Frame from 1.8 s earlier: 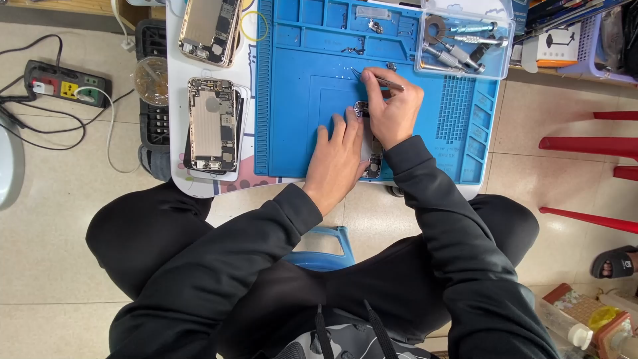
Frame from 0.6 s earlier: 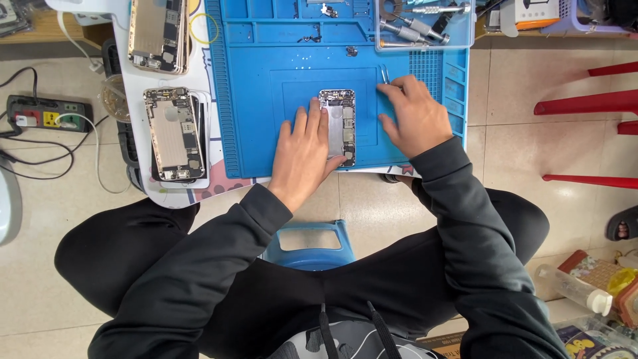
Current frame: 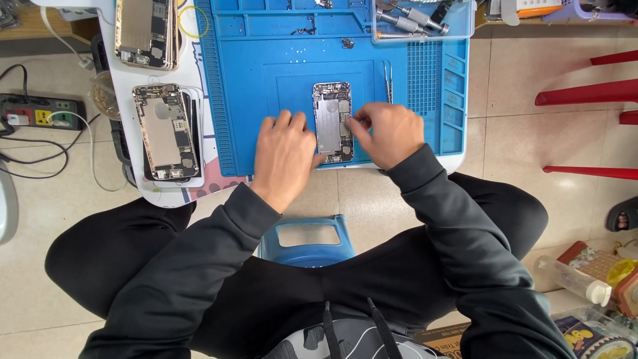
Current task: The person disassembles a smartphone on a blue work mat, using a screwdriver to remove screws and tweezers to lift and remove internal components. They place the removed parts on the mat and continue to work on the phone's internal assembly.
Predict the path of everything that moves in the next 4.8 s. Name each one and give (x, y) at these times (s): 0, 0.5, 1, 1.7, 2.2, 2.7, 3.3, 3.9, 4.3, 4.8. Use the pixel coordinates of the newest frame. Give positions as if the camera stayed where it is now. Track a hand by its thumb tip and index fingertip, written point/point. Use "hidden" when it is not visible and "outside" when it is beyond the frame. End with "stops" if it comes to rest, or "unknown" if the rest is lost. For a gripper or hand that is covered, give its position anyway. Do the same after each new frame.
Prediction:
opened silver smartphone: (333, 123) (319, 117) stops
silver precision screwdriver: (424, 20) (424, 20) (424, 20) (424, 20) (423, 11) (440, 5) (379, 75) (337, 83) (331, 87) (322, 89)
left hand: (324, 158)/(308, 132) (332, 162)/(320, 158) (312, 118)/(314, 102) (307, 101)/(314, 98) (317, 125)/(311, 105) (323, 139)/(316, 98) (306, 125)/(316, 100) stops
right hand: (352, 119)/(359, 122) (337, 100)/(340, 100) (344, 63)/(346, 56) (419, 14)/outside (424, 11)/(432, 7) (432, 7)/outside (363, 81)/(371, 75) (324, 91)/(327, 83) (320, 90)/(322, 87) (311, 78)/(324, 82)

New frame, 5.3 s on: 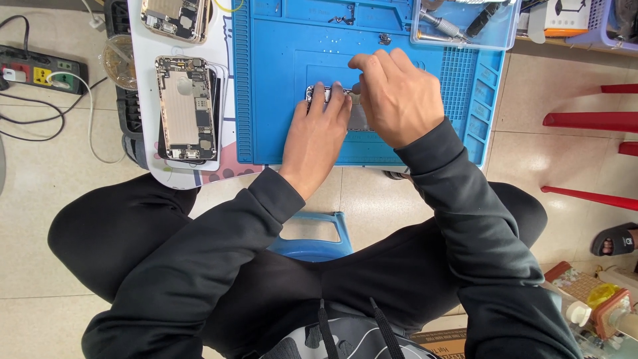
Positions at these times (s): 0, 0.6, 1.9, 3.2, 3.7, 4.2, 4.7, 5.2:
silver precision screwdriver: (359, 88) (361, 88) (366, 84) (395, 79) (397, 79) (396, 79) (381, 89) (376, 87)
left hand: (336, 121)/(347, 95) (337, 119)/(347, 95) (336, 119)/(346, 94) (339, 125)/(359, 96) stops
right hand: (363, 75)/(358, 65) (367, 77)/(359, 66) (354, 79)/(358, 64) (381, 85)/(399, 73) (382, 84)/(402, 71) (383, 84)/(405, 73) (366, 85)/(380, 83) (367, 75)/(375, 74)

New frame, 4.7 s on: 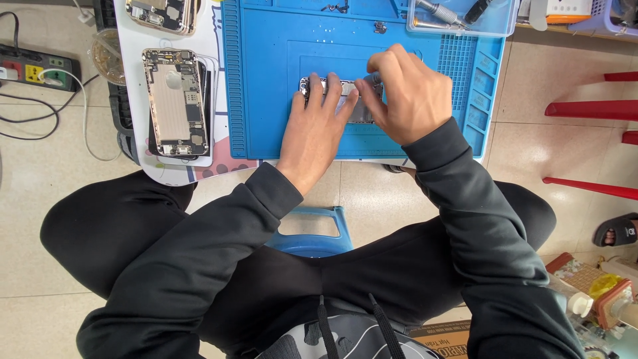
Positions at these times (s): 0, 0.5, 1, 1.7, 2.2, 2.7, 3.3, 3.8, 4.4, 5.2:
curved metal tweezers: hidden hidden hidden hidden hidden hidden (418, 88) (418, 88) (418, 85) (413, 54)
silver precision screwdriver: (376, 79) (370, 77) (379, 74) (374, 78) (375, 77) (382, 74) (497, 1) (463, 6) stops
right hand: (361, 74)/(375, 72) (361, 65)/(369, 63) (376, 68)/(370, 56) (379, 86)/(371, 67) (384, 79)/(373, 70) (374, 74)/(376, 57) outside (462, 2)/outside (414, 92)/(407, 90) (393, 61)/(398, 57)

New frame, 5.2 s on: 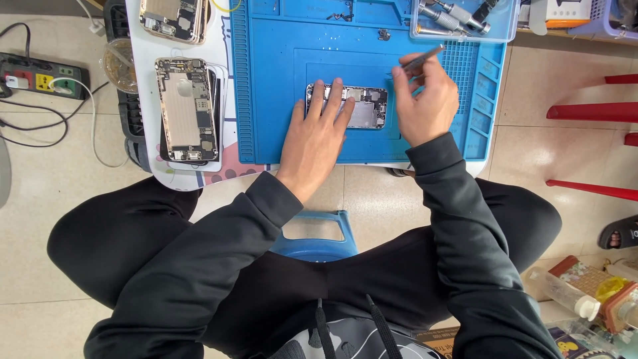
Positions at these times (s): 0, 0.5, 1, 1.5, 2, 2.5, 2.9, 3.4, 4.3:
curved metal tweezers: (417, 62) (378, 94) (377, 93) (449, 84) (452, 93) (457, 93) (403, 101) (397, 96) (435, 107)
right hand: (397, 68)/(401, 65) (361, 90)/(361, 88) (359, 89)/(358, 90) (424, 78)/(420, 81) (432, 85)/(426, 88) (436, 82)/(431, 85) (381, 96)/(379, 95) (377, 91)/(375, 92) (411, 100)/(411, 102)

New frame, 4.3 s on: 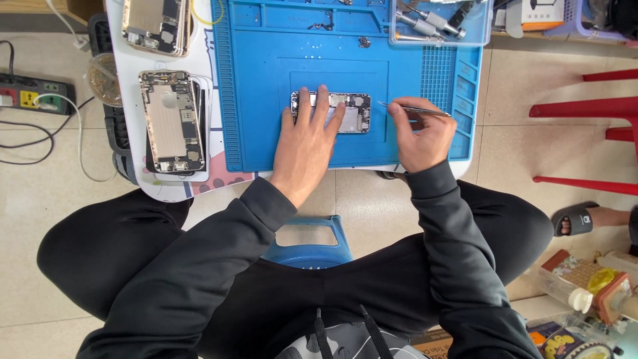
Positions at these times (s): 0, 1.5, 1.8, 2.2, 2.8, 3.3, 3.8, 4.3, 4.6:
curved metal tweezers: (416, 110) (423, 115) (422, 117) (422, 118) (421, 117) (421, 115) (425, 114) (422, 114) (431, 112)
right hand: (392, 103)/(393, 105) (403, 106)/(405, 106) (403, 109)/(403, 111) (403, 108)/(403, 110) (403, 107)/(403, 110) (403, 107)/(404, 108) (406, 105)/(407, 107) (405, 107)/(405, 108) (412, 100)/(414, 97)

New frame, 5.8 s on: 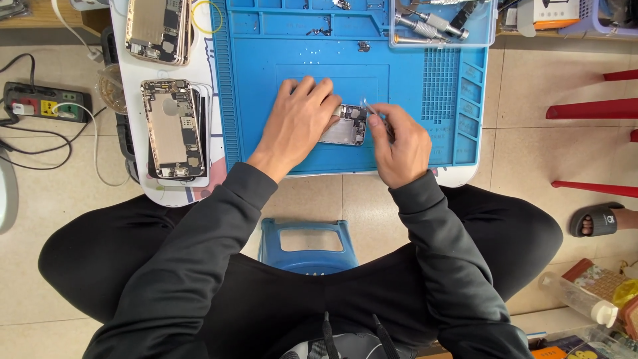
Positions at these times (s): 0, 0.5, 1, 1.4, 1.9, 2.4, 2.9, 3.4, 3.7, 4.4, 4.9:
opened silver smartphone: (330, 122) (327, 128) (326, 127) (326, 127) (325, 128) (326, 128) (321, 128) (314, 126) stops
curved metal tweezers: (377, 117) (360, 134) (357, 134) (358, 133) (360, 126) (365, 120) (347, 116) (341, 122) (341, 123) (346, 122) (347, 123)
left hand: (336, 114)/(331, 106) (333, 118)/(333, 112) (333, 120)/(335, 113) (331, 120)/(335, 113) (331, 121)/(327, 116) (321, 112)/(319, 117) (325, 115)/(318, 118) (289, 152)/(268, 113) (284, 143)/(271, 120) stops
right hand: (375, 116)/(371, 108) (356, 131)/(351, 123) (355, 132)/(350, 124) (354, 131)/(350, 122) (358, 124)/(358, 118) (363, 111)/(362, 118) (340, 126)/(339, 111) (337, 124)/(338, 114) (337, 128)/(339, 117) stops

